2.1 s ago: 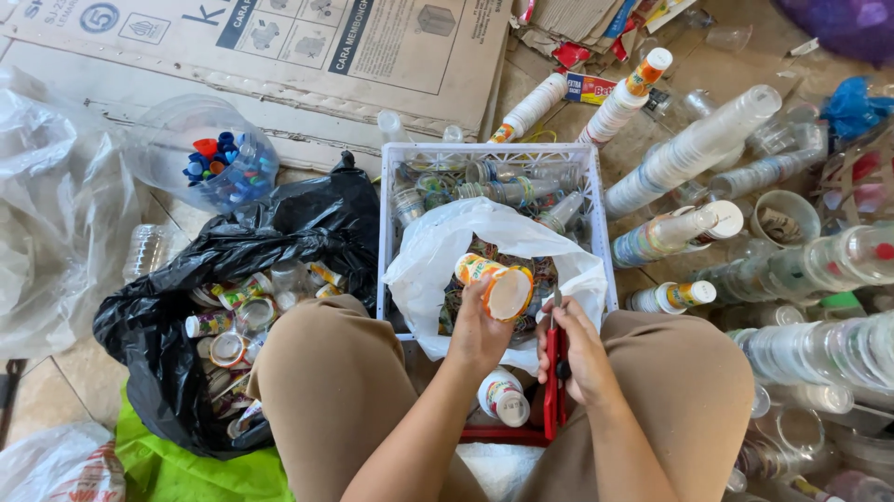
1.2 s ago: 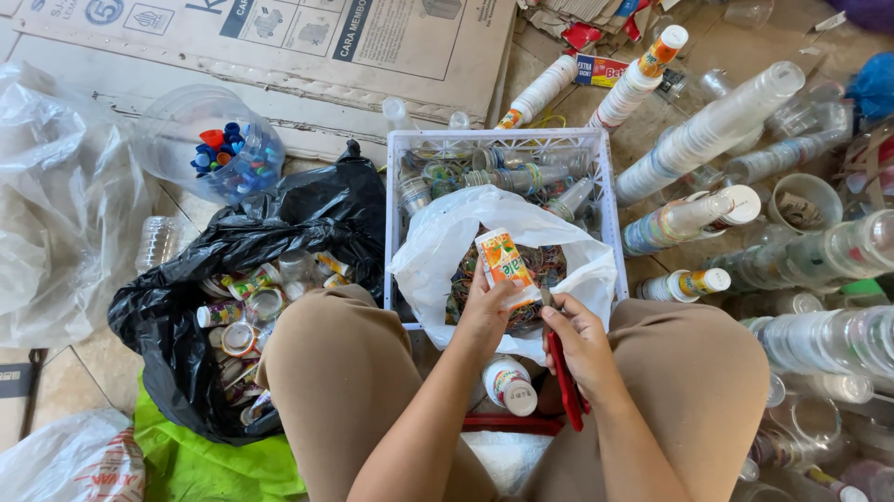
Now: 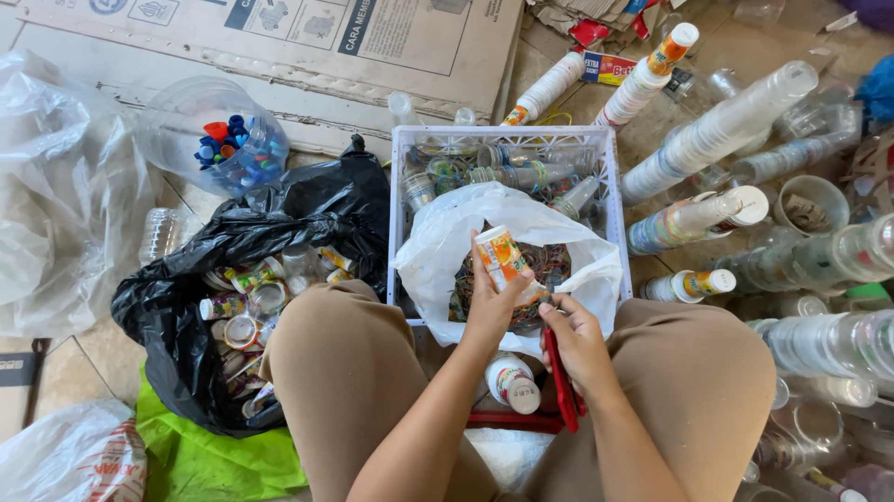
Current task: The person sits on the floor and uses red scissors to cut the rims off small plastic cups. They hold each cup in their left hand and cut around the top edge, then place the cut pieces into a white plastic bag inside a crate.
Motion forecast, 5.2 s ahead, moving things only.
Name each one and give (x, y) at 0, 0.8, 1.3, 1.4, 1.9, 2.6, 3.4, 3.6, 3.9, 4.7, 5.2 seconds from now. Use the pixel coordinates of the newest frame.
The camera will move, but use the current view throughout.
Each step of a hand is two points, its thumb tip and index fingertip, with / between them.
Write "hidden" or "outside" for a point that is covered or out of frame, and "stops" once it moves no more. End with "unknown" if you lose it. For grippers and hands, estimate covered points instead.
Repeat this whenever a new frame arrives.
left hand: (530, 268)/(471, 231) (530, 272)/(496, 243) (524, 268)/(474, 243) (523, 276)/(481, 242) (517, 271)/(497, 234) (517, 272)/(482, 234) (513, 273)/(477, 230) (510, 270)/(475, 229) (514, 274)/(478, 231) (515, 270)/(475, 230) (521, 273)/(485, 234)

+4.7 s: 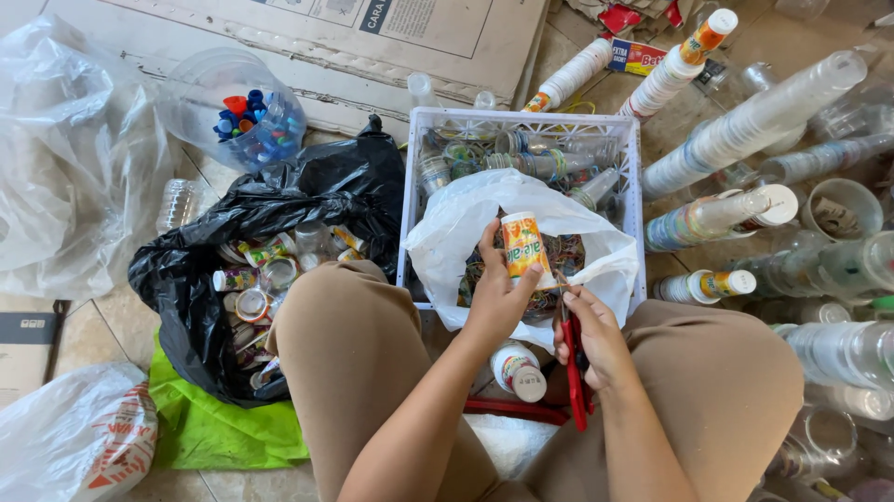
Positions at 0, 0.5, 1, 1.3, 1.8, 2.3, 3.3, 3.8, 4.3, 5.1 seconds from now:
orange and white plastic cup: (527, 251) (527, 254) (526, 255) (520, 254) (519, 255) (521, 260) (527, 255) (522, 251) (520, 253) (482, 239)
left hand: (532, 265)/(493, 222) (538, 269)/(503, 227) (538, 270)/(505, 230) (531, 270)/(499, 230) (530, 271)/(499, 230) (521, 276)/(485, 235) (534, 274)/(508, 216) (530, 270)/(504, 213) (530, 272)/(501, 215) (483, 241)/(446, 212)
right hand: (570, 294)/(563, 300) (569, 293)/(564, 302) (569, 296)/(563, 303) (566, 298)/(558, 305) (564, 301)/(556, 307) (566, 300)/(560, 307) (566, 305)/(561, 312) (565, 302)/(558, 309) (563, 289)/(553, 318) (528, 303)/(544, 314)

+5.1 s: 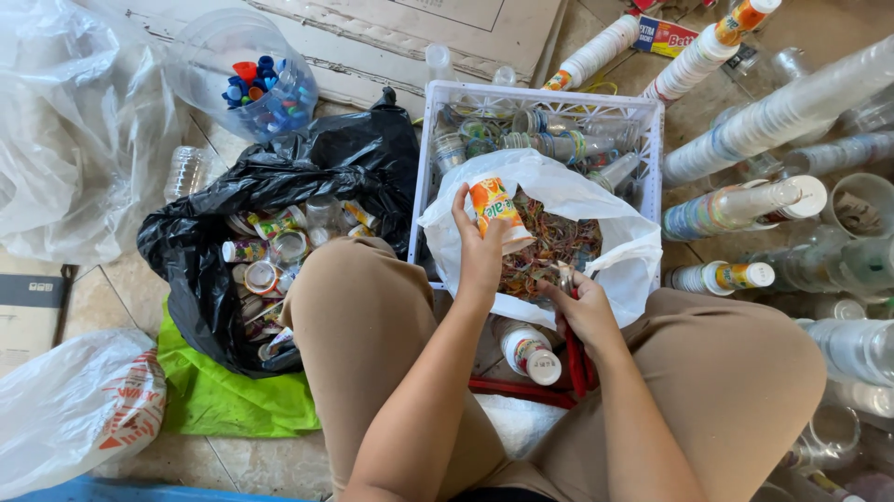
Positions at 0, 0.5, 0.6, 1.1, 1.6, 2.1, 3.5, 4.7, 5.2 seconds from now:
orange and white plastic cup: (499, 215) (515, 216) (526, 218) (552, 219) (576, 244) (577, 245) (557, 216) (568, 219) (556, 215)
red-handled cutter: (573, 332) (577, 315) (583, 306) (597, 301) (618, 292) (616, 294) (589, 329) stops
left hand: (501, 218)/(462, 187) (525, 221)/(486, 198) (533, 222)/(497, 207) (551, 224)/(533, 206) (568, 242)/(557, 240) (564, 237)/(563, 242) (556, 245)/(541, 217) (566, 256)/(553, 217) (560, 252)/(540, 209)
right hand: (541, 283)/(556, 295) (592, 271)/(586, 267) (598, 268)/(599, 258) (609, 258)/(612, 246) (606, 258)/(617, 260) (594, 263)/(612, 269) (597, 264)/(578, 279) stops

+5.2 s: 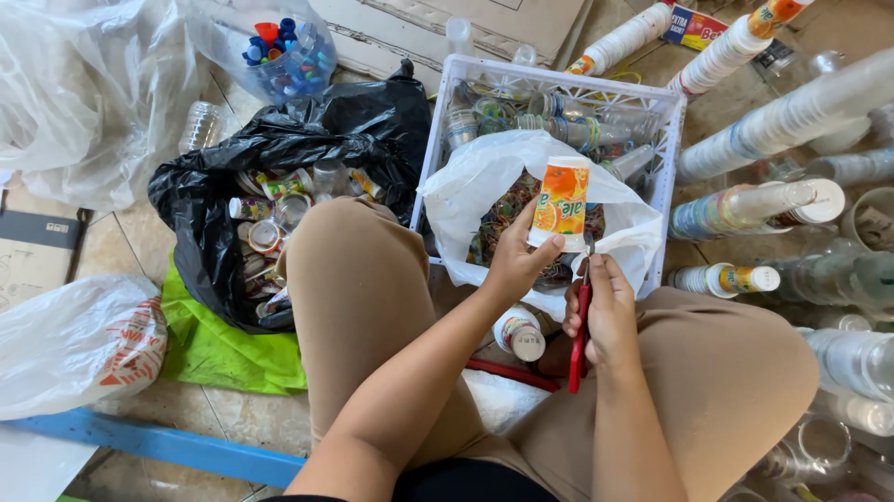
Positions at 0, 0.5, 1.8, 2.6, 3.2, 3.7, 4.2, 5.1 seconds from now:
orange and white plastic cup: (562, 202) (567, 207) (571, 209) (539, 199) (557, 210) (592, 242) (607, 233) (550, 224)
red-handled cutter: (581, 315) (582, 318) (598, 309) (607, 302) (620, 296) (640, 298) (635, 310) (617, 283)
left hand: (562, 239)/(547, 196) (567, 247)/(552, 197) (581, 247)/(554, 193) (515, 191)/(545, 206) (530, 189)/(573, 211) (585, 217)/(597, 238) (599, 239)/(561, 199) (553, 213)/(516, 200)
right hand: (603, 255)/(584, 271) (600, 259)/(582, 276) (633, 252)/(597, 264) (595, 261)/(600, 272) (622, 255)/(621, 263) (621, 264)/(632, 255) (654, 257)/(655, 258) (597, 261)/(600, 258)

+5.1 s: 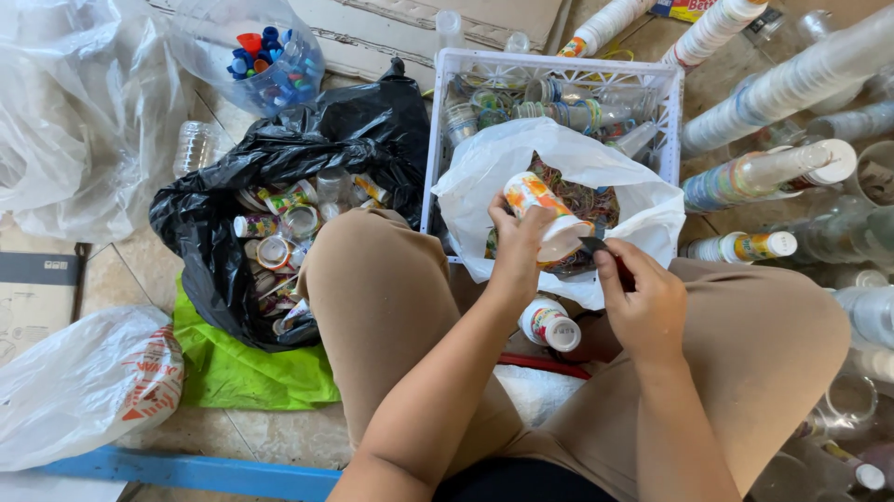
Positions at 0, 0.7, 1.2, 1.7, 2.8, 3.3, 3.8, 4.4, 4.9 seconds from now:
orange and white plastic cup: (545, 213) (542, 218) (540, 219) (538, 216) (529, 231) stops
red-handled cutter: (619, 269) (608, 270) (599, 268) (594, 268) (587, 265) (580, 268) stops
left hand: (548, 202)/(509, 191) (563, 193)/(512, 201) (561, 191)/(512, 202) (552, 194)/(508, 200) (517, 211)/(507, 220) (505, 213)/(502, 223) (509, 213)/(517, 215) (508, 210)/(519, 211) (509, 211)/(486, 218)
right hand: (597, 248)/(599, 245) (585, 253)/(589, 254) (582, 255)/(580, 261) (575, 256)/(577, 264) (574, 253)/(576, 257) (563, 262)/(565, 260) (558, 262)/(557, 262) stops

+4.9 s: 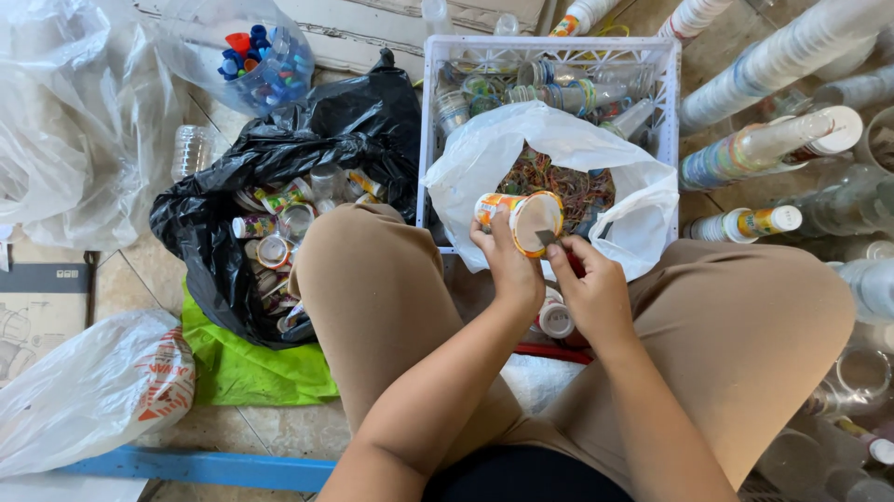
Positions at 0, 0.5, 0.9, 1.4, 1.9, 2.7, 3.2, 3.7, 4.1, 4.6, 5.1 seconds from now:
orange and white plastic cup: (520, 219) (519, 217) (519, 214) (525, 216) (519, 212) (514, 194) (518, 192) (529, 198) (528, 201) (530, 205) (527, 211)
red-handled cutter: (570, 257) (572, 256) (576, 255) (574, 257) (577, 264) (604, 246) (617, 227) (631, 222) (594, 260) (584, 251) (582, 252)
left hand: (499, 203)/(478, 211) (498, 204)/(483, 211) (498, 203)/(483, 207) (505, 202)/(489, 203) (514, 208)/(475, 200) (490, 187)/(473, 180) (494, 183)/(482, 172) (505, 194)/(507, 167) (512, 182)/(519, 171) (512, 178)/(509, 181) (496, 190)/(502, 194)
right hand: (551, 251)/(549, 253) (555, 247)/(550, 252) (561, 249)/(554, 255) (549, 247)/(564, 254) (552, 246)/(561, 286) (560, 248)/(595, 261) (585, 230)/(621, 217) (620, 222)/(629, 205) (568, 244)/(574, 254) (575, 240)/(570, 256) (572, 240)/(566, 257)

